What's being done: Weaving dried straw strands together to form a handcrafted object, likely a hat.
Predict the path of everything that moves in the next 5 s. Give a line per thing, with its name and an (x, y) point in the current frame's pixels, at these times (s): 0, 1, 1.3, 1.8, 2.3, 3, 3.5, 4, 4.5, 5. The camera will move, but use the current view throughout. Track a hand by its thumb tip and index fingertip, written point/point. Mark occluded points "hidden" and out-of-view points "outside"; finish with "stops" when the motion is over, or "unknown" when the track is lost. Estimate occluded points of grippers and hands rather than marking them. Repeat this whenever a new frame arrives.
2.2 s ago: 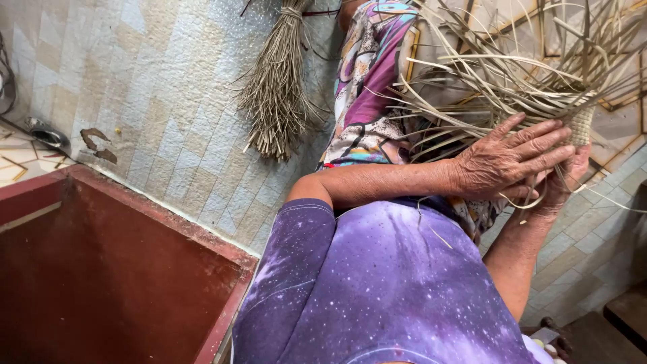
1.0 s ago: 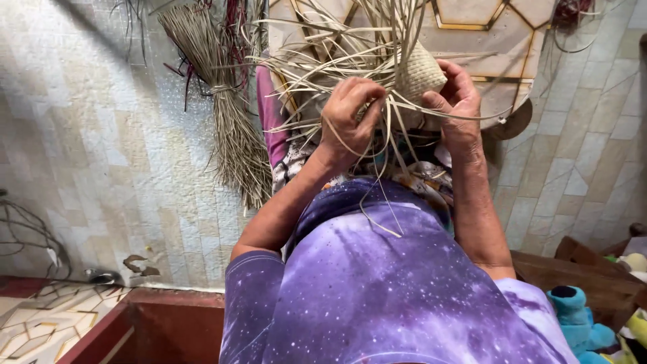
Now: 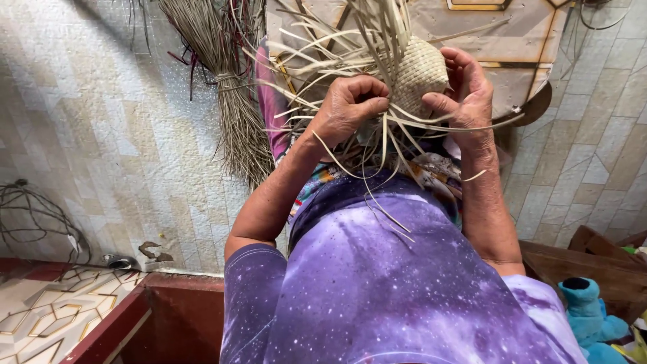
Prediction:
partly woven straw piece with loose strands: (406, 73) (417, 73) (415, 67) (414, 70) (413, 70) (433, 60) (444, 60) (428, 56) (426, 49) (436, 41)
left hand: (388, 103)/(388, 98) (400, 112)/(404, 109) (398, 107)/(402, 105) (398, 108)/(401, 106) (395, 109)/(393, 110) (410, 104)/(411, 108) (411, 91)/(406, 99) (407, 89)/(400, 98) (405, 80)/(392, 82) (410, 79)/(411, 72)
right hand: (424, 100)/(444, 52) (407, 112)/(403, 108) (409, 100)/(406, 93) (411, 103)/(412, 102) (412, 99)/(408, 96) (421, 98)/(419, 93) (429, 116)/(427, 102) (393, 122)/(402, 110) (398, 109)/(411, 77) (409, 91)/(406, 57)

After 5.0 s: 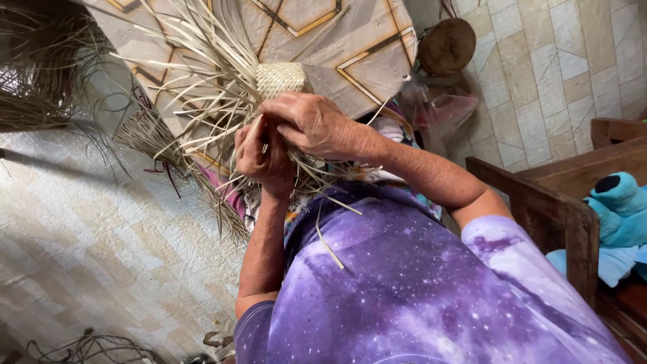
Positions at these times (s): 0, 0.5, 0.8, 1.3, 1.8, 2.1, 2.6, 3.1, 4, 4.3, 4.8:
partly woven straw piece with loose strands: (269, 81) (274, 76) (267, 81) (265, 110) (264, 115) (260, 118) (257, 120) (252, 114) (250, 110) stops
left hand: (270, 118)/(264, 114) (270, 120)/(269, 124) (272, 114)/(271, 115) (238, 126)/(258, 141) (261, 147)/(264, 146) (257, 146)/(257, 147) (259, 150)/(258, 152) (265, 142)/(263, 146) (267, 141)/(272, 141) (270, 139)/(268, 137) (269, 136)/(266, 134)
right hand: (278, 126)/(254, 105) (273, 117)/(268, 113) (263, 125)/(256, 111) (282, 155)/(288, 152) (283, 158)/(289, 157) (283, 157)/(288, 157) (280, 157)/(285, 157) (273, 143)/(259, 145) (258, 137)/(257, 139) (259, 136)/(257, 138) (266, 140)/(256, 141)

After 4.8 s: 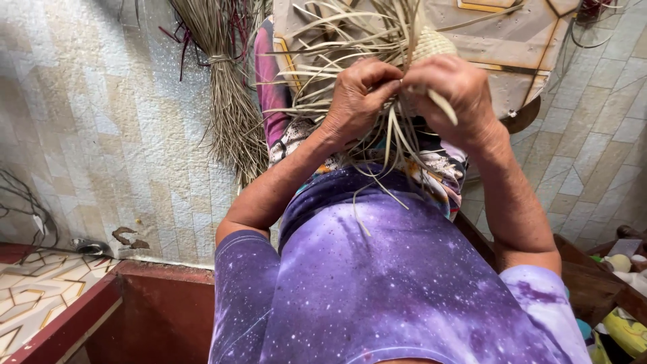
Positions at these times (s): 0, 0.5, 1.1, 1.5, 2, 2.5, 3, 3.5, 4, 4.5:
partly woven straw piece with loose strands: (420, 44) (425, 43) (429, 35) (443, 45) (457, 46) (434, 45) (430, 48) (405, 35) (443, 46) (484, 51)
left hand: (402, 85)/(403, 80) (402, 89)/(406, 87) (411, 82)/(415, 82) (418, 75)/(415, 80) (437, 74)/(429, 76) (413, 76)/(407, 85) (410, 69)/(401, 64) (411, 71)/(407, 59) (410, 70)/(405, 75) (431, 68)/(419, 85)
right hand: (409, 87)/(404, 82) (413, 79)/(409, 71) (416, 79)/(415, 67) (425, 89)/(427, 95) (422, 106)/(423, 112) (406, 99)/(414, 104) (409, 95)/(411, 90) (417, 68)/(406, 52) (409, 83)/(414, 82) (461, 79)/(462, 63)

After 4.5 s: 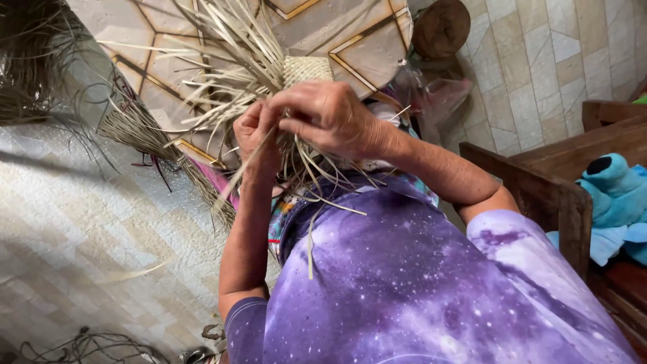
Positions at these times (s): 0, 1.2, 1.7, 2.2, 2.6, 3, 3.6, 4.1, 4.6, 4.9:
partly woven straw piece with loose strands: (293, 72) (273, 87) (275, 83) (290, 76) (288, 76) (288, 77) (297, 78) (274, 78) (266, 98) (274, 96)
left hand: (278, 103)/(283, 118) (273, 130)/(268, 131) (278, 126)/(274, 128) (286, 122)/(285, 126) (284, 122)/(284, 124) (284, 123)/(284, 124) (291, 122)/(287, 123) (277, 117)/(275, 114) (272, 127)/(271, 129) (279, 128)/(281, 131)
right hand: (272, 120)/(260, 110) (262, 133)/(257, 127) (264, 127)/(259, 121) (278, 119)/(278, 115) (274, 118)/(272, 115) (272, 121)/(268, 115) (280, 123)/(278, 117) (289, 139)/(283, 122) (280, 138)/(284, 136) (287, 133)/(292, 134)

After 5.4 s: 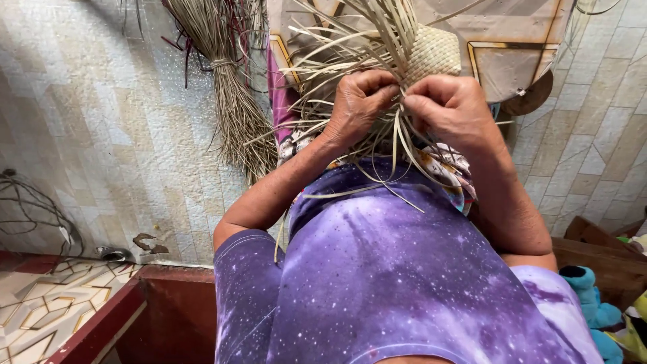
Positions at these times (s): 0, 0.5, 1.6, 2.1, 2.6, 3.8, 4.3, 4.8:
partly woven straw piece with loose strands: (419, 55) (410, 52) (429, 65) (431, 63) (427, 75) (427, 56) (421, 48) (417, 35)
left hand: (401, 86)/(403, 82) (403, 92)/(406, 85) (412, 85)/(408, 90) (413, 88)/(411, 85) (409, 96)/(408, 100) (414, 75)/(411, 73) (412, 76)/(412, 70) (409, 70)/(402, 60)
right hand: (405, 101)/(398, 101) (409, 92)/(406, 70) (448, 91)/(439, 93) (426, 114)/(422, 112) (435, 80)/(430, 58) (422, 89)/(445, 76) (422, 80)/(422, 62) (418, 66)/(409, 54)

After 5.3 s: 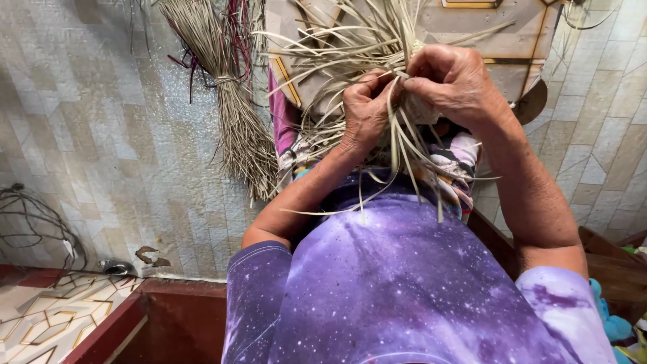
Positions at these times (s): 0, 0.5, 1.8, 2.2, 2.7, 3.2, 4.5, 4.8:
partly woven straw piece with loose strands: (406, 56) (422, 76) (412, 76) (402, 62) (419, 72) (422, 84) stops
left hand: (402, 80)/(403, 77) (405, 75)/(401, 88) (386, 98)/(391, 99) (398, 99)/(398, 105) (404, 98)/(397, 105) (400, 106)/(401, 110) (404, 110)/(407, 111) (404, 98)/(397, 106)
right hand: (405, 84)/(410, 81) (369, 182)/(352, 167) (419, 113)/(443, 55) (394, 90)/(390, 75) (391, 120)/(396, 114) (405, 125)/(410, 131) (403, 120)/(409, 119) (421, 125)/(420, 131)

